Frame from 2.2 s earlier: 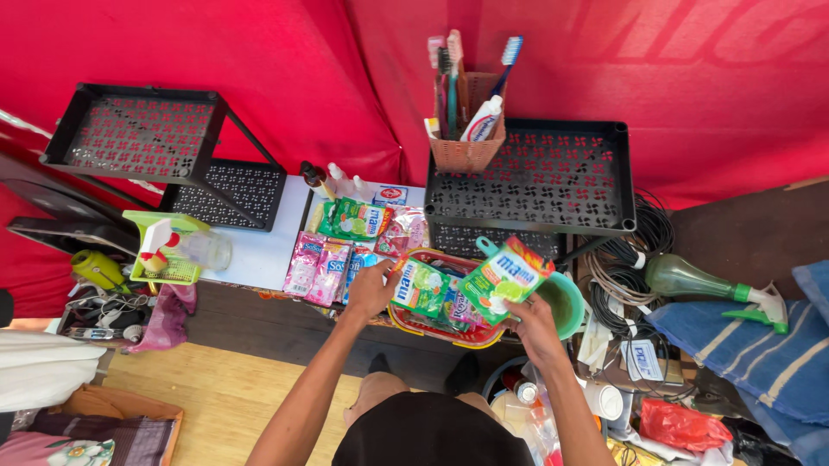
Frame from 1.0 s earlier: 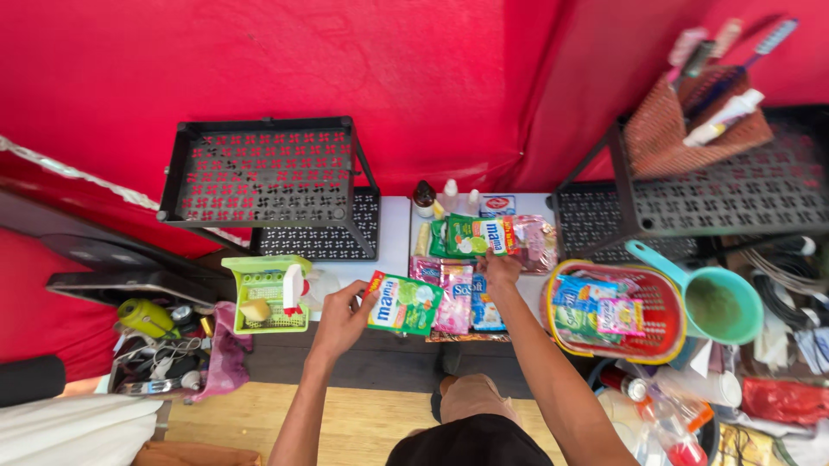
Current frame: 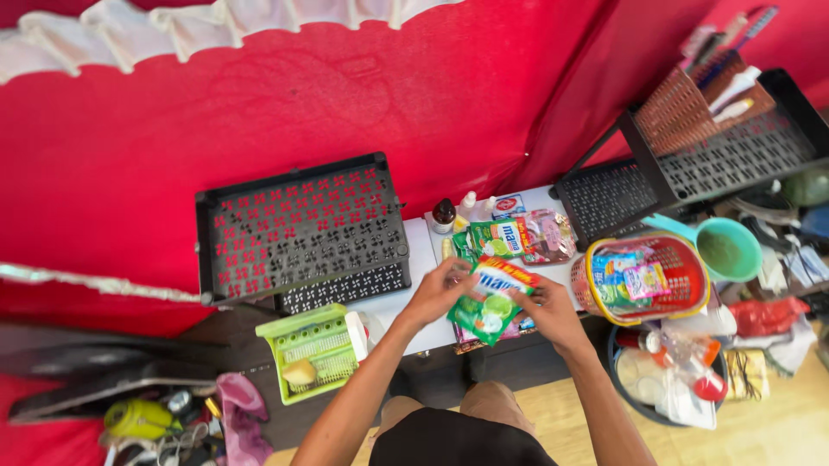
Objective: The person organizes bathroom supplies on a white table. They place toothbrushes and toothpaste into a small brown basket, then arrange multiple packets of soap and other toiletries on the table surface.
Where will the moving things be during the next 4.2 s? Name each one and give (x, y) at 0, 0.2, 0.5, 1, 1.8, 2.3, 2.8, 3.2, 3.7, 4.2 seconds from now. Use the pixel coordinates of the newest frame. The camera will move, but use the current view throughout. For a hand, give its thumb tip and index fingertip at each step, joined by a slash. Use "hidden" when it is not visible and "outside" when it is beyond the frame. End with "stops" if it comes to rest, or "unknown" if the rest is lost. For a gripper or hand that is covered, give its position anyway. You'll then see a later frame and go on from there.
green Mama dish soap pouch: (491, 299) (505, 284) (509, 245) (482, 237) (492, 237) stops
blue SoSoft detergent sachet: (615, 265) (615, 265) (615, 265) (615, 265) (615, 265) (615, 265) (615, 265) (615, 265) (615, 265) (631, 243)
left hand: (476, 278)/(471, 270) (464, 304)/(465, 297) (463, 292)/(462, 285) (462, 280)/(462, 274) (526, 302)/(522, 299) (615, 321)/(609, 312) (617, 309)/(607, 298) (586, 285)/(578, 278) (603, 273)/(601, 269) (655, 254)/(643, 251)
right hand: (509, 292)/(507, 281) (537, 290)/(529, 286) (525, 257)/(521, 252) (492, 248)/(506, 252) (605, 306)/(596, 316) (719, 332)/(712, 329) (643, 279)/(640, 264) (608, 275)/(612, 246) (650, 250)/(650, 241) (670, 251)/(662, 247)

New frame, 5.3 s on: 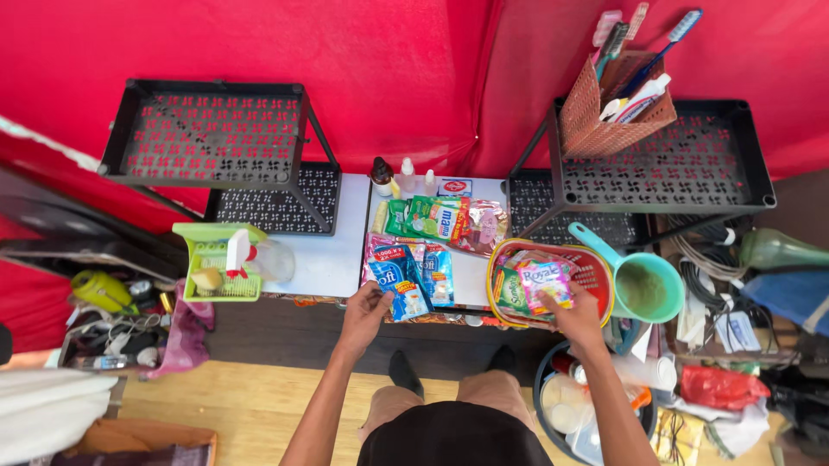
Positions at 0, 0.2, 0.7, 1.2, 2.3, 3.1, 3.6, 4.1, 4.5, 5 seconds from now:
blue SoSoft detergent sachet: (398, 282) (387, 265) (373, 248) (379, 247) (432, 272) (440, 265) stops
small pink Royale sachet: (545, 285) (488, 298) (448, 281) (468, 265) stops
green Sunlight dish soap pouch: (514, 293) (514, 293) (514, 293) (514, 293) (514, 293) (514, 293) (522, 288) (546, 271) (628, 265) (638, 276)
green Mama dish soap pouch: hidden hidden hidden hidden hidden hidden hidden (544, 292) (538, 283) (556, 277)
left hand: (393, 293)/(390, 296) (380, 276)/(379, 277) (364, 256)/(361, 259) (367, 254)/(368, 253) (373, 304)/(381, 298) (447, 286)/(452, 279) (473, 282)/(478, 274) (508, 295)/(508, 285) (514, 281)/(501, 272) (535, 272)/(525, 258)
right hand: (541, 296)/(546, 290) (489, 306)/(487, 297) (444, 287)/(452, 285) (459, 287)/(478, 293) (436, 285)/(449, 275) (531, 319)/(534, 326) (543, 292)/(551, 269) (576, 276)/(574, 266) (655, 280)/(661, 272) (665, 292)/(669, 286)

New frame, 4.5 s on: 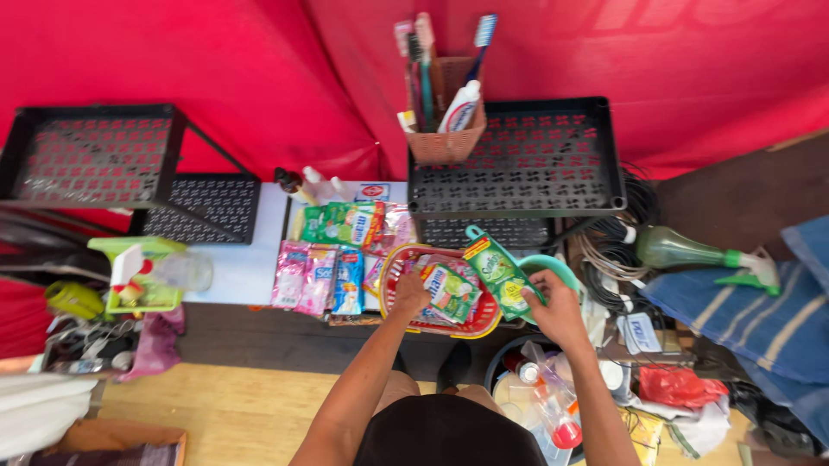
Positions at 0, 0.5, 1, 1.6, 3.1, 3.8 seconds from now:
green Sunlight dish soap pouch: (503, 276) (516, 286) (425, 289) (348, 243) hidden hidden
green Mama dish soap pouch: (449, 293) (453, 287) (314, 295) (213, 285) (340, 223) (343, 221)
left hand: (428, 291)/(417, 281) (435, 283)/(429, 269) (282, 304)/(286, 287) (182, 294)/(197, 278) (321, 257)/(324, 255) (390, 289)/(393, 284)
right hand: (522, 291)/(531, 282) (535, 302)/(542, 296) (445, 308)/(446, 297) (373, 239)/(378, 234) (360, 233)/(377, 227) (449, 330)/(458, 320)

